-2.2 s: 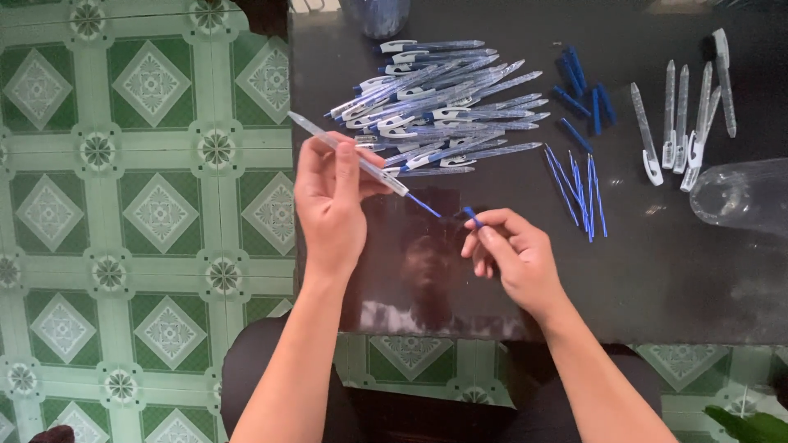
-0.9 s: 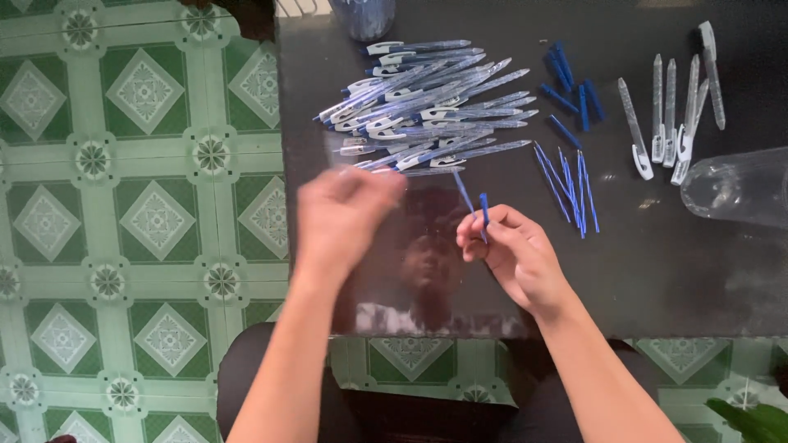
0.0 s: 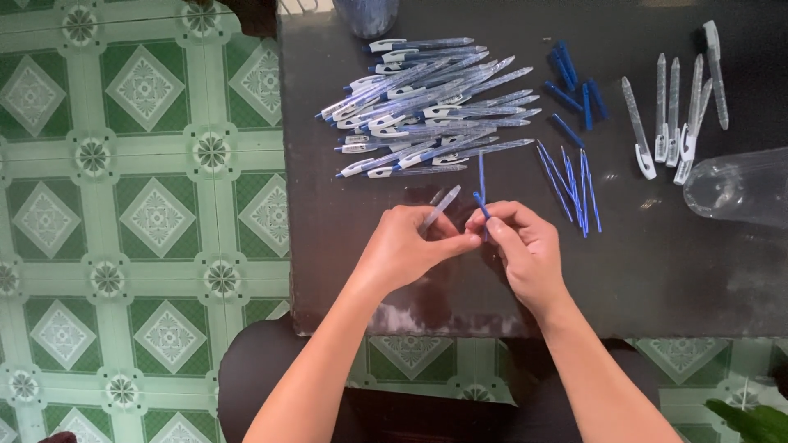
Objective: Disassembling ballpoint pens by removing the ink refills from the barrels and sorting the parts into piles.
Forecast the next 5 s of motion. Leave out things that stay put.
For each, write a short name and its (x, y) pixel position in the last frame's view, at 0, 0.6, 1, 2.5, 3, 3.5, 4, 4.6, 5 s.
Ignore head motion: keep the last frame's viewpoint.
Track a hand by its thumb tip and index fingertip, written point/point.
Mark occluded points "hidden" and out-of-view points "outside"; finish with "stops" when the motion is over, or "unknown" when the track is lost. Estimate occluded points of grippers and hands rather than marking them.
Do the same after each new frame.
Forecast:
clear pen barrel with white clip: (437, 212) (413, 194) (410, 192) (359, 181) (366, 182) (363, 186) (370, 189) (380, 190) (431, 205)
thin blue ink refill: (481, 187) (638, 194) (759, 199) hidden hidden hidden hidden hidden hidden
short blue pen plunger: (483, 208) (648, 203) (782, 199) (409, 184) (413, 185) (412, 186) (420, 192) (424, 194) (469, 218)
bunch of blue ink refills: (574, 188) (574, 188) (574, 188) (574, 188) (574, 188) (574, 188) (576, 192) (555, 191) (544, 197)
clear plastic bottle: (739, 188) (739, 188) (739, 188) hidden hidden (761, 190) stops
left hand: (476, 244)/(455, 247) (450, 192)/(447, 214) (446, 191)/(446, 209) (410, 178)/(412, 176) (411, 179)/(417, 180) (410, 178)/(414, 177) (423, 182)/(419, 189) (424, 187)/(421, 187) (468, 222)/(464, 215)

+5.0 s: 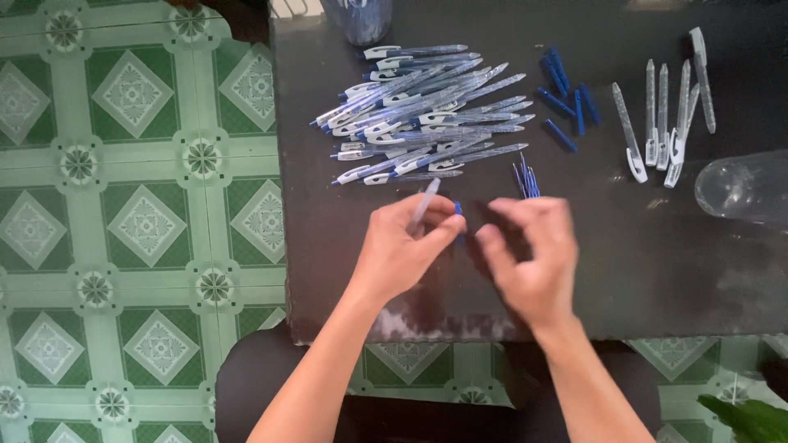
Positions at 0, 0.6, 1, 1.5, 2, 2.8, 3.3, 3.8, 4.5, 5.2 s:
clear pen barrel with white clip: (422, 207) (400, 200) (409, 186) (453, 210) (648, 120) (642, 111) stops
short blue pen plunger: (461, 219) (586, 166) (539, 137) stops
clear pen barrel with white clip: (420, 159) (420, 159) (420, 159) (420, 159) (411, 158) (422, 201) (439, 222) (423, 200) (422, 199) (379, 180)
left hand: (459, 222)/(455, 216) (439, 193)/(442, 205) (410, 189)/(437, 194) (455, 206)/(471, 201) (390, 180)/(390, 160) (437, 200)/(446, 191) (431, 233)/(428, 208) (410, 183)/(425, 192) (404, 180)/(420, 186) (374, 164)/(380, 174)
right hand: (485, 226)/(493, 204) (589, 179)/(597, 188) (562, 188)/(549, 199) (456, 246)/(460, 238) (655, 176)/(677, 160) (470, 239)/(462, 221) (495, 217)/(488, 215) (466, 236)/(453, 249) (463, 240)/(450, 260) (439, 250)/(436, 246)

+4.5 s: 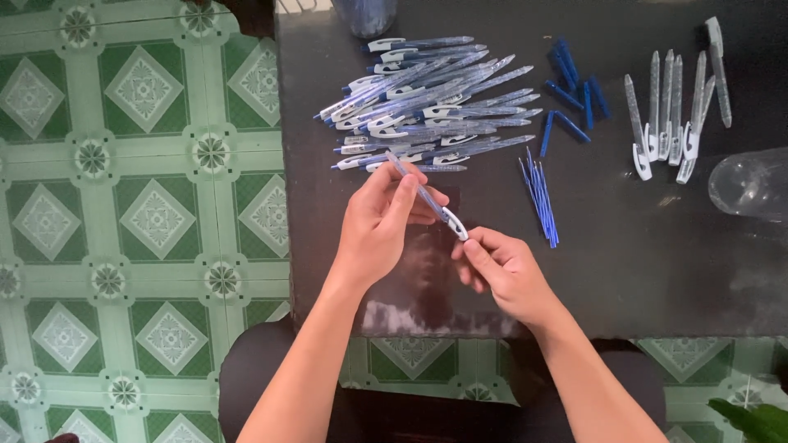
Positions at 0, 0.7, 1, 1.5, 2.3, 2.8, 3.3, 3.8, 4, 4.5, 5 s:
clear pen barrel with white clip: (427, 197) (383, 176) (373, 174) (289, 180) (418, 201) (439, 218) (421, 198) (421, 206) (401, 195) (477, 252) (440, 217)
thin blue ink refill: hidden hidden (419, 211) (418, 205) (496, 223) (487, 239) hidden hidden hidden hidden hidden
short blue pen plunger: hidden (432, 222) (445, 234) (454, 240) hidden hidden hidden (466, 227) (572, 165) (516, 249) (485, 234)
left hand: (409, 178)/(425, 183) (379, 161)/(386, 171) (356, 154)/(368, 160) (263, 139)/(300, 137) (444, 210)/(436, 213) (481, 235)/(466, 247) (456, 194)/(458, 217) (464, 221)/(463, 216) (443, 187)/(449, 184) (513, 280)/(496, 266) (470, 237)/(473, 229)
right hand: (469, 238)/(456, 258) (445, 248)/(442, 244) (452, 242)/(443, 263) (461, 243)/(445, 251) (473, 241)/(468, 226) (482, 257)/(483, 232) outside (471, 238)/(463, 234) (584, 201)/(577, 190) (568, 224)/(528, 201) (488, 238)/(481, 232)

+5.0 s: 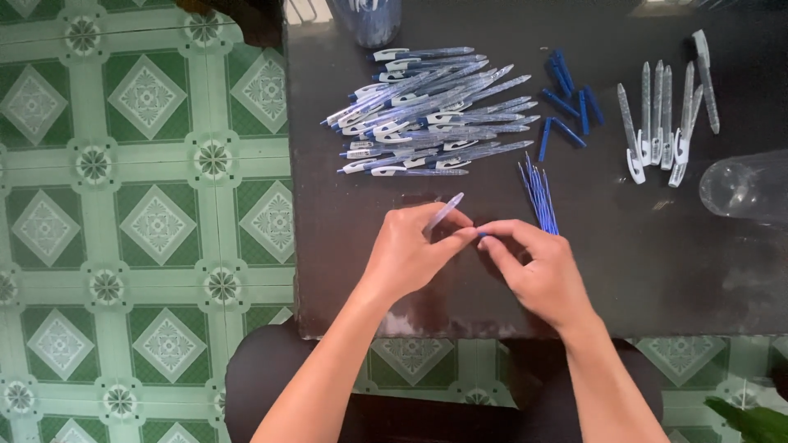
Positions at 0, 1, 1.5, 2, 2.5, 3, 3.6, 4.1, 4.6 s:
clear pen barrel with white clip: (440, 217) (468, 211) (687, 123) (687, 113) stops
short blue pen plunger: (483, 234) (571, 127) stops
clear ballpoint pen with blue refill: (420, 172) (420, 172) (418, 195) (447, 197) (429, 196) (427, 197) (433, 198) stops
left hand: (468, 238)/(470, 230) (477, 217)/(485, 197) (414, 200)/(417, 191) (444, 202)/(450, 184) (418, 180)/(427, 178) (420, 181)/(425, 188) (422, 186)/(441, 184) (422, 186)/(432, 187) (422, 185)/(432, 188)
right hand: (485, 240)/(478, 234) (476, 256)/(470, 248) (653, 180)/(652, 172) (472, 230)/(458, 229) (467, 234)/(452, 256) (464, 234)/(452, 247) (466, 235)/(460, 250) (473, 237)/(463, 245) (475, 238)/(464, 244)

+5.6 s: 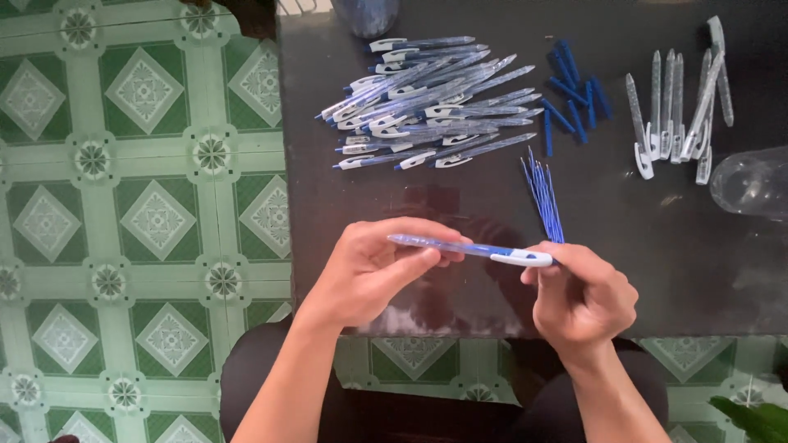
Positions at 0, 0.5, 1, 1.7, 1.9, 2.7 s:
clear ballpoint pen with blue refill: (469, 249) (454, 236) (453, 237) (453, 233) (453, 234) (423, 206)
left hand: (440, 252)/(459, 236) (423, 230)/(436, 225) (423, 230)/(436, 227) (422, 226)/(435, 216) (422, 226)/(435, 216) (403, 187)/(412, 169)
right hand: (547, 251)/(544, 244) (520, 260)/(507, 262) (520, 264)/(509, 266) (517, 258)/(510, 257) (517, 262)/(509, 260) (464, 245)/(452, 249)

